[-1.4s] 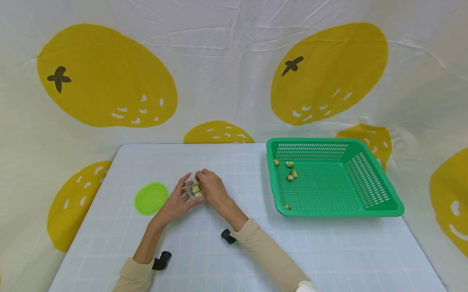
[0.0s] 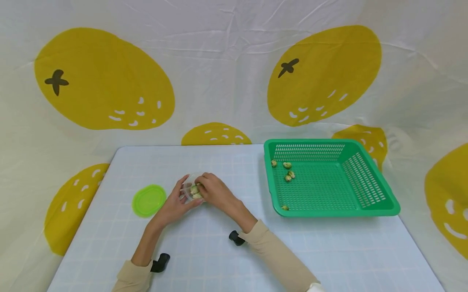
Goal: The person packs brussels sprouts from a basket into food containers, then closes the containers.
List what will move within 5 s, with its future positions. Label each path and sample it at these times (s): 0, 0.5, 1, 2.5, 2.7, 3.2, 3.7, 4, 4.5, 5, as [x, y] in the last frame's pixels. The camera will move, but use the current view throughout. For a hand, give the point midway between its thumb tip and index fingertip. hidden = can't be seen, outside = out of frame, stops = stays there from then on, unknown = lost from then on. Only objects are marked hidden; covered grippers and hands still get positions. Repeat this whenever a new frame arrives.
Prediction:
right hand: [194, 186] [201, 186] [211, 185] [250, 175] [257, 174] [271, 174] [278, 182] [278, 190] [277, 199] [278, 206]

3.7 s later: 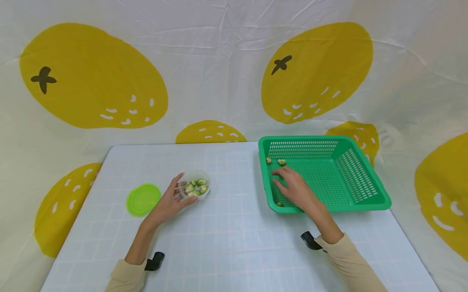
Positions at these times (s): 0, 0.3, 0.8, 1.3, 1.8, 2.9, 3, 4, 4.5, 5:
brussels sprout: [280, 204] [280, 204] [280, 204] [280, 204] [279, 204] [276, 186] [275, 183] [265, 164] [252, 164] [238, 166]
right hand: [272, 180] [273, 187] [272, 196] [273, 203] [277, 207] [274, 187] [274, 184] [264, 164] [250, 165] [235, 166]

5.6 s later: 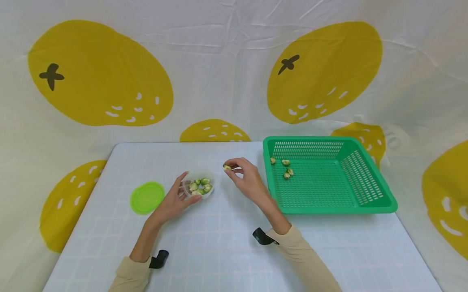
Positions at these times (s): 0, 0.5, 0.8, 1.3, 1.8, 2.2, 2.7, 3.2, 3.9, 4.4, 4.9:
brussels sprout: [227, 168] [214, 171] [209, 174] [203, 178] [199, 180] stops
right hand: [224, 169] [211, 172] [205, 175] [199, 178] [195, 181] [193, 184] [194, 184] [195, 186] [195, 185] [203, 187] [210, 186]

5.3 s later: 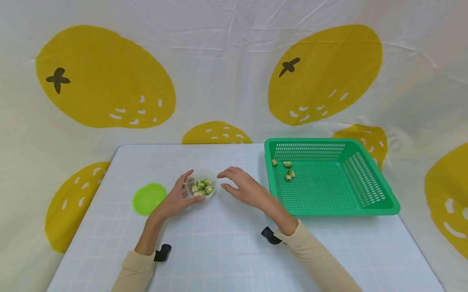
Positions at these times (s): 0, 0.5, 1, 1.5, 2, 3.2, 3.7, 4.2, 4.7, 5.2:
right hand: [217, 185] [231, 178] [249, 168] [266, 158] [277, 154] [285, 162] [285, 166] [283, 170] [282, 167] [283, 164]

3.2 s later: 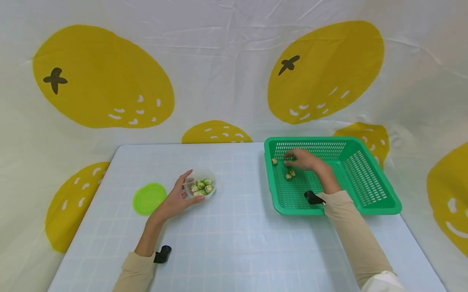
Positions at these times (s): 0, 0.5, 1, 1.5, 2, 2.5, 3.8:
brussels sprout: [288, 163] [288, 163] [286, 166] [285, 164] [284, 161] [282, 158] [253, 165]
right hand: [285, 161] [285, 166] [283, 169] [282, 166] [283, 164] [281, 161] [251, 166]

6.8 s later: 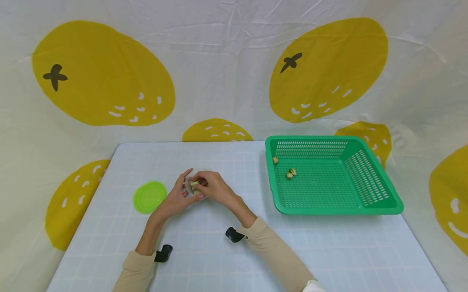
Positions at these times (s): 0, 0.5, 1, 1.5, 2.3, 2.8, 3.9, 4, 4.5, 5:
right hand: [190, 186] [190, 188] [190, 188] [192, 185] [203, 182] [212, 176] [256, 160] [260, 160] [277, 160] [283, 164]

